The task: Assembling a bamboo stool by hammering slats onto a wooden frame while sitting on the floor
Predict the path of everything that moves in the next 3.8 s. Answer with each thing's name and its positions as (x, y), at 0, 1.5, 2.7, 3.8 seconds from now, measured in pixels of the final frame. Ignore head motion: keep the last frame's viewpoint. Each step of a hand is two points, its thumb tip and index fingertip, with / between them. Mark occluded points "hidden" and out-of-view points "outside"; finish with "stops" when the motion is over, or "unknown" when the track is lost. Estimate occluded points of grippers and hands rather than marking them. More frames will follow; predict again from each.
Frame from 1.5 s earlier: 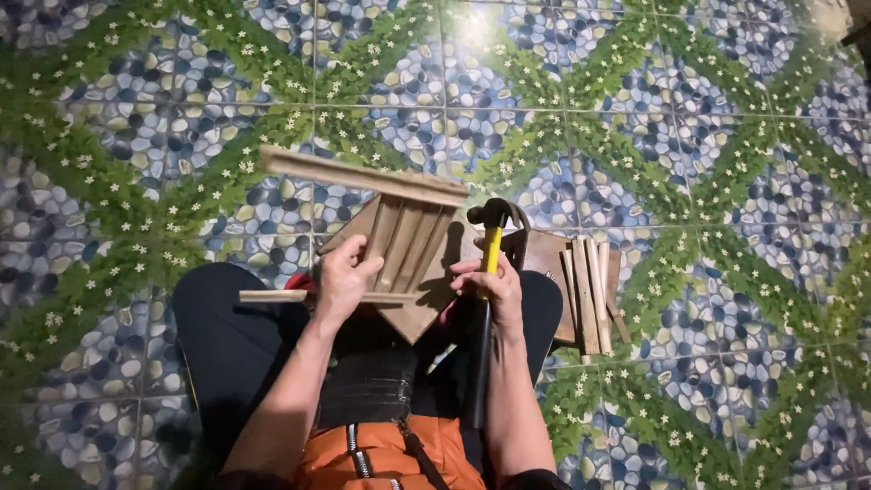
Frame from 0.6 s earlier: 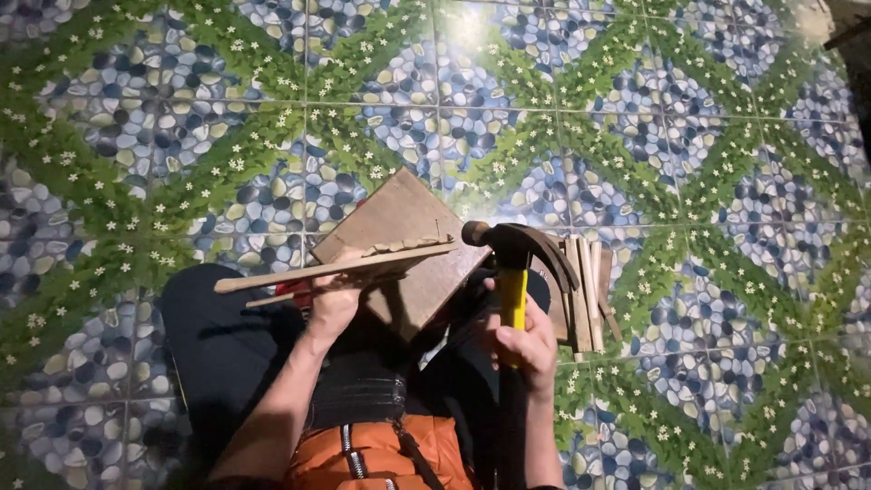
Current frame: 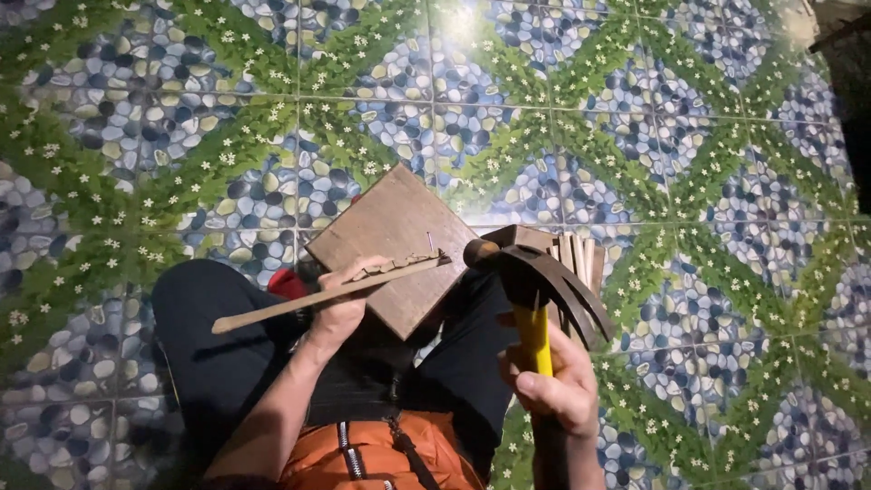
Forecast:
claw hammer with yellow and black handle: (539, 351) (518, 330) (545, 315) (479, 289)
bamboo slat panel with two legs: (361, 280) (358, 285) (366, 288) (342, 257)
left hand: (377, 272)/(388, 262) (384, 274)/(392, 264) (365, 303)/(382, 257) (357, 279)/(396, 266)
right hand: (519, 380)/(498, 324) (496, 353)/(485, 321) (525, 334)/(506, 282) (455, 289)/(460, 257)

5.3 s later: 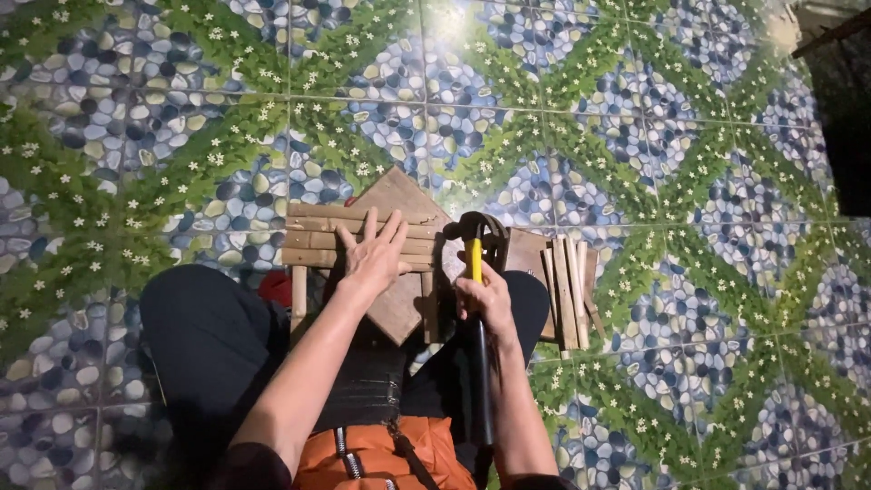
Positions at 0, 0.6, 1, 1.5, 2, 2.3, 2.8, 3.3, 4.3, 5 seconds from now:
claw hammer with yellow and black handle: (476, 289) (479, 253) (480, 246) (480, 261) (489, 282) (487, 283) (494, 256) (484, 236) (517, 261) (539, 329)
bamboo slat panel with two legs: (361, 245) (360, 242) (358, 241) (359, 241) (360, 234) (369, 239) (366, 254) (367, 252) (350, 223) (348, 245)
left hand: (409, 269)/(405, 227) (402, 265)/(405, 225) (396, 261)/(405, 226) (403, 274)/(405, 220) (400, 262)/(400, 193) (408, 265)/(417, 197) (408, 271)/(397, 211) (409, 270)/(401, 216) (378, 226)/(409, 184) (410, 248)/(425, 254)
right hand: (461, 286)/(458, 268) (454, 244)/(452, 233) (456, 240)/(456, 236) (456, 254)/(458, 251) (470, 271)/(472, 267) (468, 273)/(471, 266) (475, 245)/(477, 240) (462, 221)/(462, 221) (492, 253)/(495, 245) (522, 326)/(535, 325)

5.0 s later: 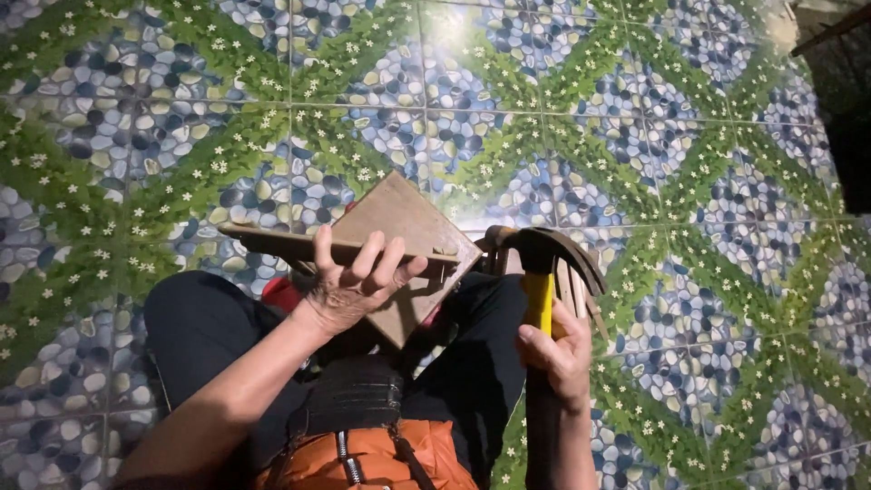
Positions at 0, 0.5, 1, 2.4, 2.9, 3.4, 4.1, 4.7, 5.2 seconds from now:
claw hammer with yellow and black handle: (539, 333) (526, 340) (504, 318) (463, 280) (462, 280) (461, 279) (470, 269) stops
bamboo slat panel with two legs: (347, 252) (337, 270) (368, 259) stops
left hand: (410, 254)/(423, 260) (418, 287)/(424, 289) (389, 288)/(423, 223) (399, 276)/(411, 232) (394, 279)/(409, 234) (400, 278)/(410, 234) (395, 271)/(410, 235) (400, 271)/(411, 233) (407, 272)/(411, 236)
right hand: (521, 330)/(534, 329) (510, 345)/(515, 335) (488, 313)/(492, 302) (443, 257)/(443, 236) (441, 260)/(443, 236) (440, 259)/(443, 235) (447, 247)/(451, 224) stops

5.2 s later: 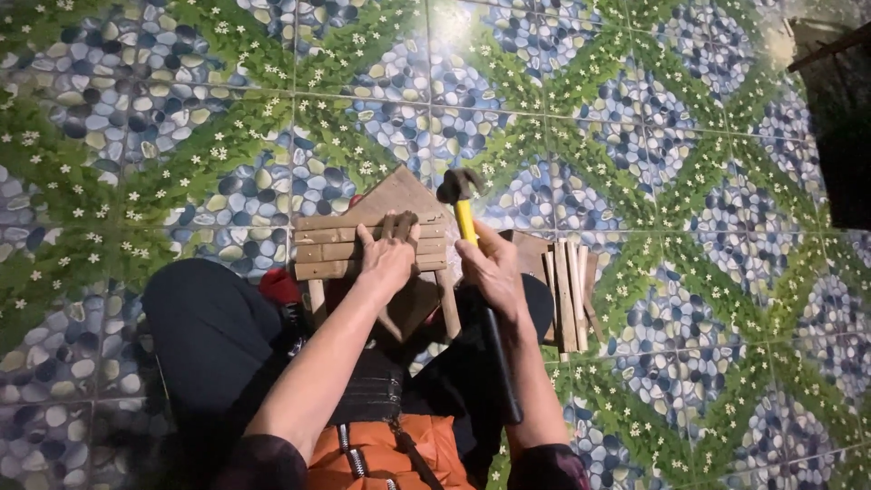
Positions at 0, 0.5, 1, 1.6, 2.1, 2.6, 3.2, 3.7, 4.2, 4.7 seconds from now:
claw hammer with yellow and black handle: (475, 265) (478, 266) (481, 264) (478, 264) (494, 280) (490, 280) (488, 281) (495, 282) (444, 268) (440, 253)
bamboo slat panel with two legs: (370, 249) (370, 249) (371, 249) (371, 249) (369, 254) (351, 248) (343, 247) (369, 282) (369, 283) (365, 277)
left hand: (410, 268)/(415, 231) (409, 269)/(415, 230) (414, 273)/(415, 231) (413, 272)/(415, 232) (409, 280)/(410, 225) (387, 266)/(399, 210) (376, 259)/(379, 194) (413, 294)/(394, 243) (390, 298)/(395, 238) (407, 275)/(392, 232)
right hand: (454, 244)/(460, 224) (458, 245)/(462, 222) (463, 244)/(466, 222) (456, 245)/(463, 222) (485, 258)/(486, 247) (482, 257)/(485, 245) (477, 256)/(482, 243) (478, 263)/(486, 241) (420, 248)/(422, 226) (416, 233)/(417, 211)

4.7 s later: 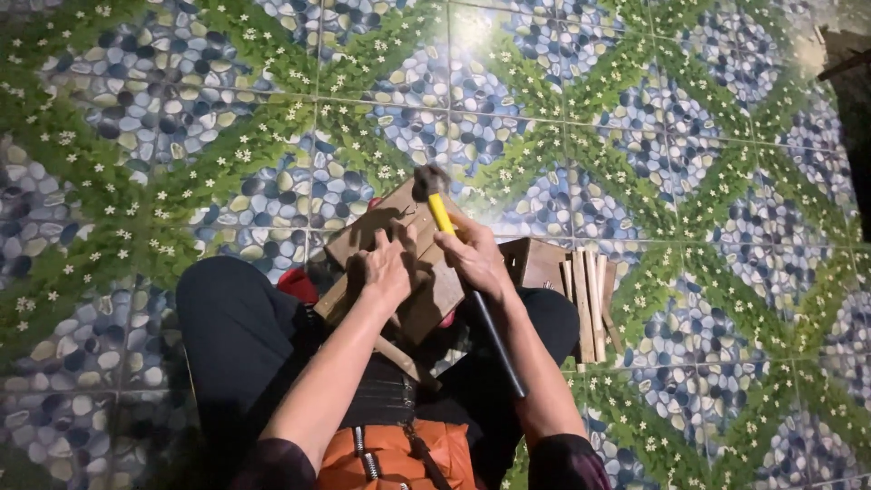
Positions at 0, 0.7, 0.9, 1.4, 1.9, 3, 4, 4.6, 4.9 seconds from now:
claw hammer with yellow and black handle: (457, 256) (447, 250) (444, 226) (438, 226) (455, 234) (451, 252) (365, 289) (372, 260) (367, 261)
bamboo slat panel with two legs: (381, 278) (382, 277) (381, 275) (382, 275) (381, 273) (381, 273) (396, 266) stops
left hand: (423, 277)/(409, 234) (419, 255)/(400, 231) (415, 230)/(397, 219) (432, 276)/(401, 229) (423, 271)/(401, 224) (425, 271)/(398, 224) (358, 257)/(364, 263) (393, 242)/(387, 235) (387, 246)/(382, 243)
right hand: (434, 236)/(435, 214) (426, 233)/(419, 220) (419, 212)/(412, 199) (409, 212)/(405, 204) (431, 221)/(421, 197) (427, 233)/(428, 205) (416, 293)/(417, 261) (422, 291)/(412, 268) (423, 295)/(411, 267)

